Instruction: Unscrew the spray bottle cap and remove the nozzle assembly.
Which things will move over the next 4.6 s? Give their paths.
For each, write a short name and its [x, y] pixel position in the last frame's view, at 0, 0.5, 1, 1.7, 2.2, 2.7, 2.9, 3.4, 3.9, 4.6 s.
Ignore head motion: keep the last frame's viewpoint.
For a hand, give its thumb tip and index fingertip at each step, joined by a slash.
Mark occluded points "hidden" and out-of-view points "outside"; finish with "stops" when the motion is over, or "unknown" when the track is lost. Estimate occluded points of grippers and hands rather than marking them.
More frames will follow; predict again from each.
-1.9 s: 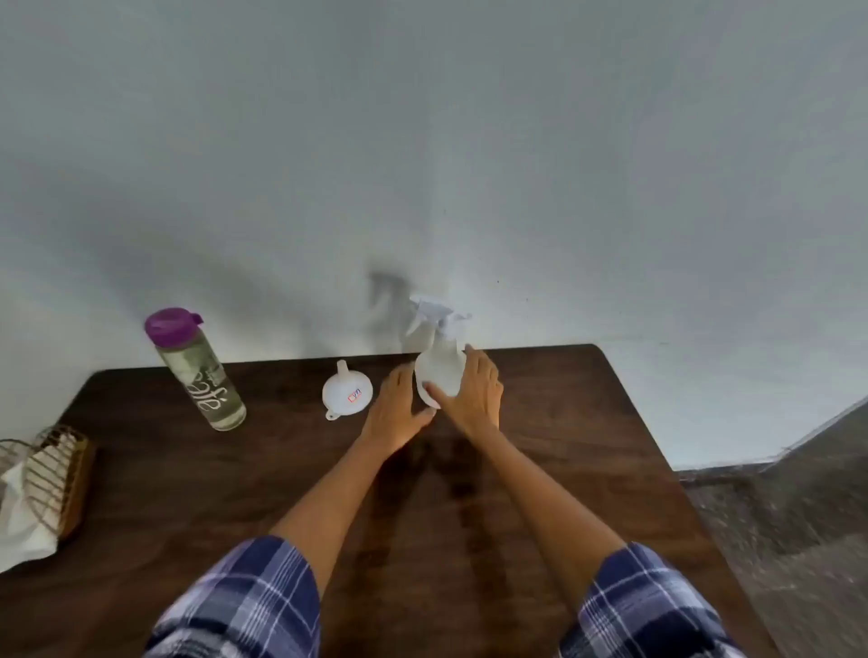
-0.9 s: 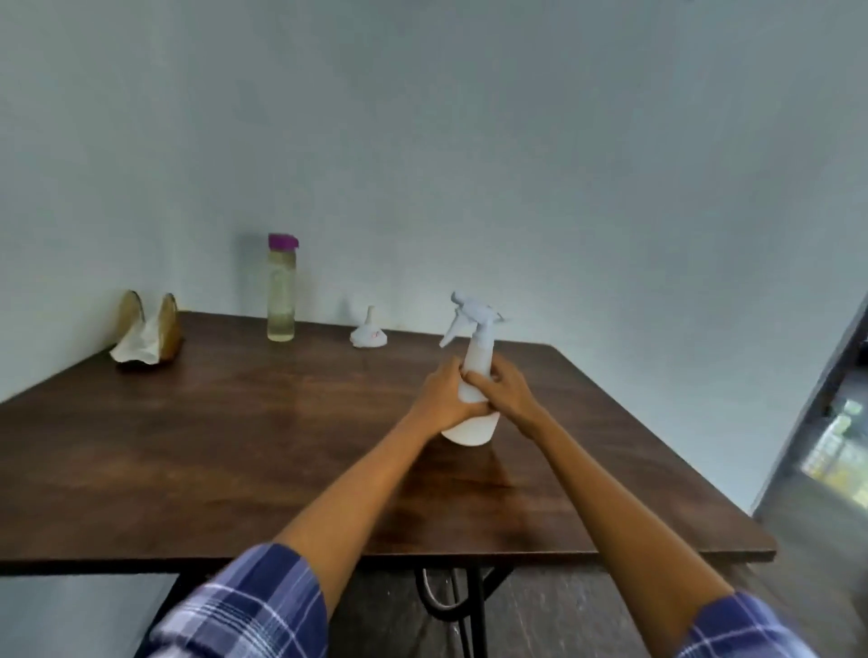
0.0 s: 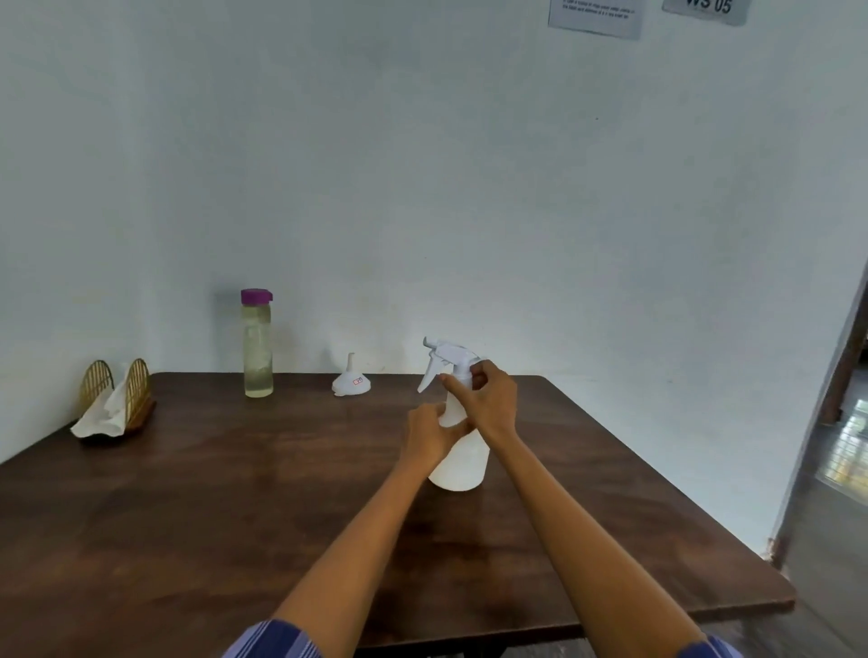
white trigger nozzle with tube: [452, 357] [453, 364] [473, 357] [455, 355] [442, 354] [450, 362] [444, 361] [482, 356] [499, 254] [604, 256]
left hand: [475, 414]/[457, 425] [472, 423]/[448, 438] [473, 423]/[448, 417] [467, 419]/[440, 423] [472, 425]/[445, 414] [473, 425]/[441, 412] [470, 425]/[442, 413] [470, 425]/[441, 413] [471, 427]/[447, 424] [473, 429]/[448, 424]
right hand: [442, 376]/[461, 380] [461, 385]/[459, 387] [451, 353]/[454, 355] [425, 389]/[453, 366] [453, 386]/[456, 377] [451, 349]/[453, 354] [441, 320]/[467, 337] [465, 367]/[462, 363] [523, 250]/[493, 240] [607, 255]/[599, 245]

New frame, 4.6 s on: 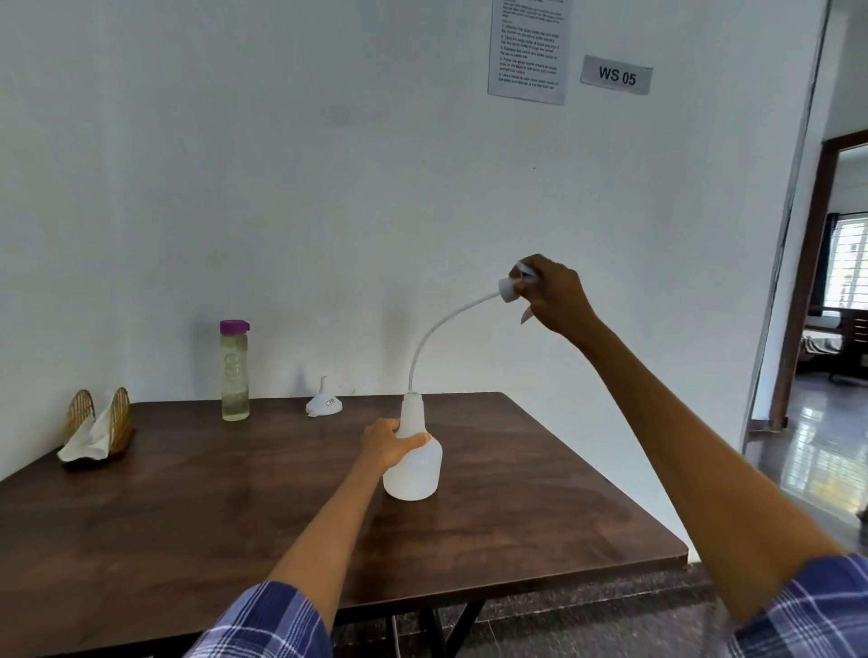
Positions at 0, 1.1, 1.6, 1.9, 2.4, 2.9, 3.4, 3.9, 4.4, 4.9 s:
white trigger nozzle with tube: [522, 285] [553, 371] [549, 377] [546, 380] [544, 380] [543, 376] [575, 353] [530, 465] [548, 493] [549, 493]
right hand: [523, 284]/[518, 276] [539, 369]/[547, 362] [545, 370]/[545, 369] [545, 371]/[543, 373] [531, 372]/[535, 369] [539, 366]/[537, 369] [577, 349]/[560, 344] [520, 472]/[523, 462] [519, 489]/[534, 474] [552, 493]/[544, 488]

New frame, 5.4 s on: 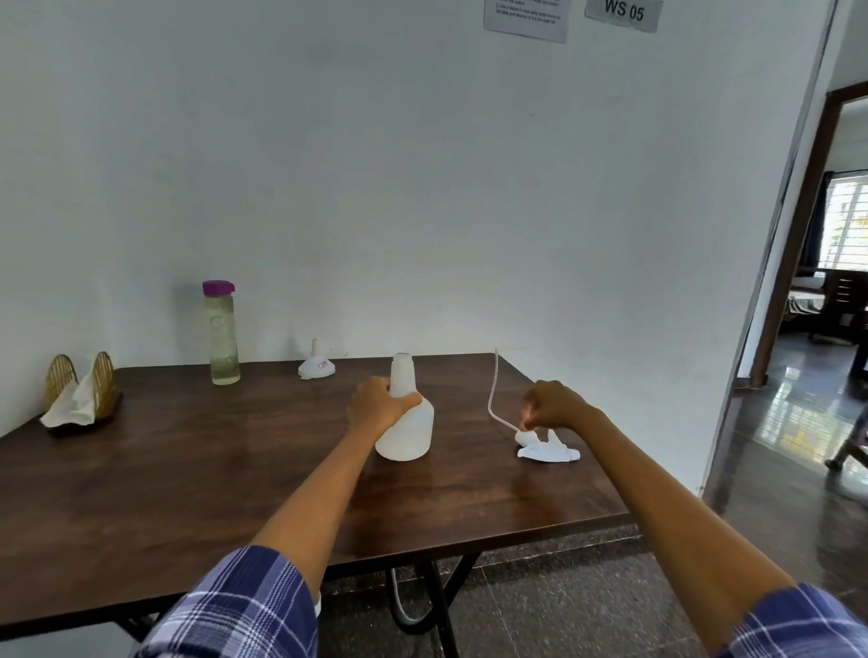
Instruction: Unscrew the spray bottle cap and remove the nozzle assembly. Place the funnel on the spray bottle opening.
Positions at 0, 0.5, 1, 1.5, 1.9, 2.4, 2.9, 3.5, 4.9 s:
translucent white spray bottle: [404, 419] [370, 429] stops
white plastic funnel: [316, 365] [316, 365] [316, 365] [320, 365] [368, 389] [367, 397] [381, 292] [373, 310] [369, 340]
left hand: [419, 392]/[397, 391] [372, 403]/[359, 393] [304, 385]/[300, 384] [298, 375]/[299, 375] [341, 391]/[349, 390] [328, 425]/[361, 415] [361, 288]/[362, 270] [342, 297]/[335, 310] [196, 394]/[191, 405]
right hand: [526, 427]/[529, 424] [405, 404]/[409, 405] [385, 384]/[386, 384] [384, 382]/[383, 381] [370, 393]/[383, 380] [377, 400]/[395, 377] [377, 276]/[389, 304] [405, 293]/[402, 316] [230, 282]/[248, 296]

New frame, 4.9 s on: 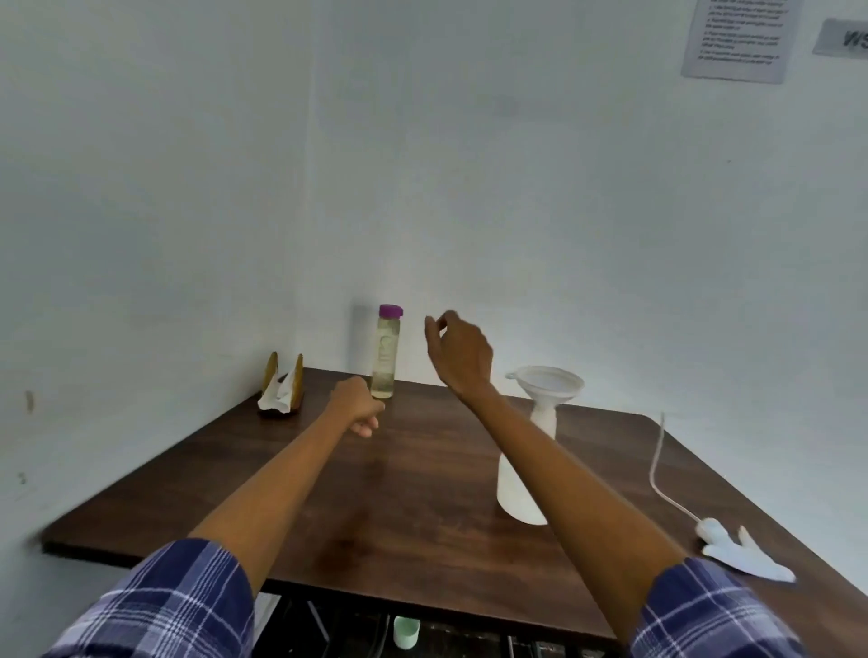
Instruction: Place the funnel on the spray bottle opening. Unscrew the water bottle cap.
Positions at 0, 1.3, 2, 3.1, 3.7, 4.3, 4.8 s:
clear water bottle with lettering: [385, 357] [385, 369] [400, 427] [412, 436] [419, 440] stops
purple bottle cap: [391, 311] [390, 320] [408, 355] [418, 350] [420, 352] [429, 360] [431, 357]
left hand: [379, 408]/[372, 416] [336, 433]/[324, 409] [405, 476]/[397, 455] [446, 400]/[420, 386] [444, 400]/[420, 394] [449, 404]/[432, 403] [448, 403]/[431, 392]
right hand: [431, 314]/[438, 328] [368, 387]/[394, 378] [372, 454]/[399, 438] [410, 344]/[432, 354] [412, 344]/[441, 360] [422, 357]/[417, 363] [413, 337]/[424, 334]

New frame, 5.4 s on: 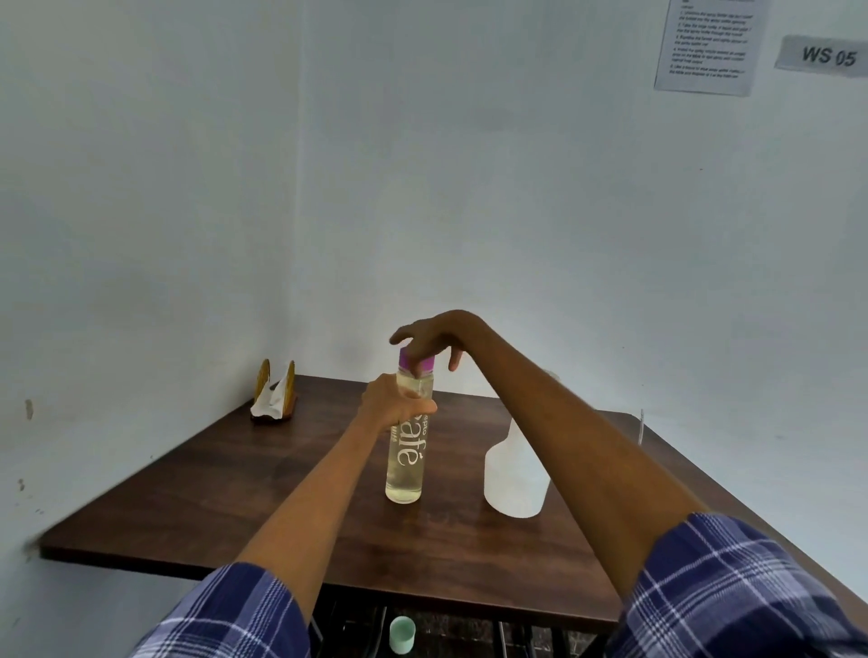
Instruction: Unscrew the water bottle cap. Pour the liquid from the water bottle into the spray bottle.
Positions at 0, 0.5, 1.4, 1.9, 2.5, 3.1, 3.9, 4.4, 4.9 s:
clear water bottle with lettering: [408, 437] [409, 435] [408, 435] [409, 429] [405, 423] [407, 425] [566, 457] [611, 420] [609, 412]
purple bottle cap: [415, 361] [416, 359] [419, 349] [542, 294] [651, 531] stops
left hand: [436, 404]/[418, 398] [436, 403]/[419, 397] [435, 402]/[417, 398] [434, 410]/[425, 407] [432, 431]/[405, 429] [430, 432]/[406, 433] [559, 475]/[540, 461] [477, 366]/[481, 396] [494, 364]/[496, 386]
right hand: [407, 364]/[401, 343] [387, 361]/[402, 345] [423, 355]/[400, 343] [527, 296]/[549, 281] [635, 533]/[661, 526] [598, 428]/[609, 455] [536, 419]/[541, 416] [573, 401]/[587, 392] [570, 405]/[580, 389]

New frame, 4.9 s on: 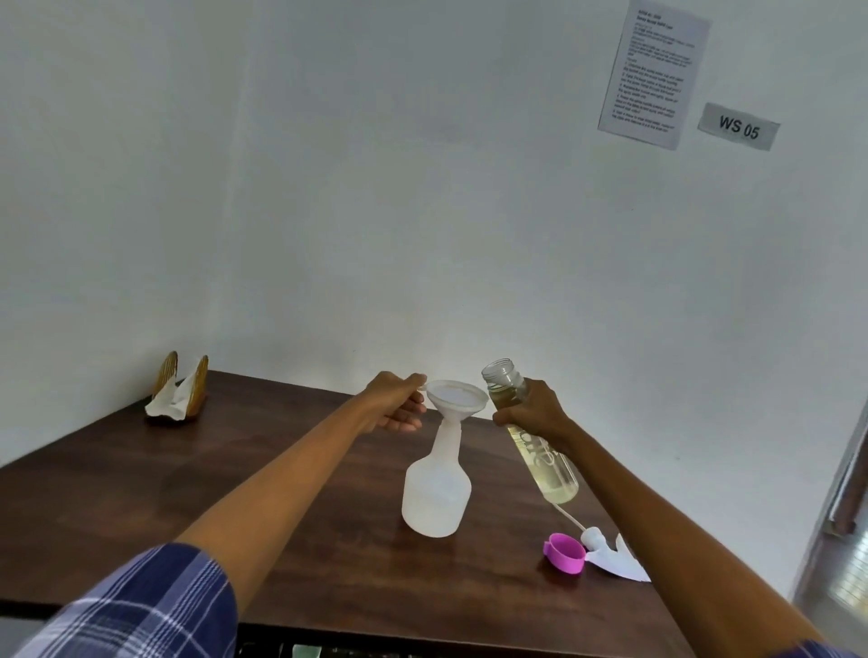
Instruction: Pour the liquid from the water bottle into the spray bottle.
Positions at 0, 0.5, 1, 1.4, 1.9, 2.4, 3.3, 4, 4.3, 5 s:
clear water bottle with lettering: [532, 433] [538, 425] [543, 425] [541, 425] [544, 426] [548, 426] stops
right hand: [495, 424]/[507, 409] [499, 422]/[506, 406] [506, 427]/[512, 411] [507, 429]/[514, 411] [509, 430]/[513, 413] [514, 430]/[519, 413] stops

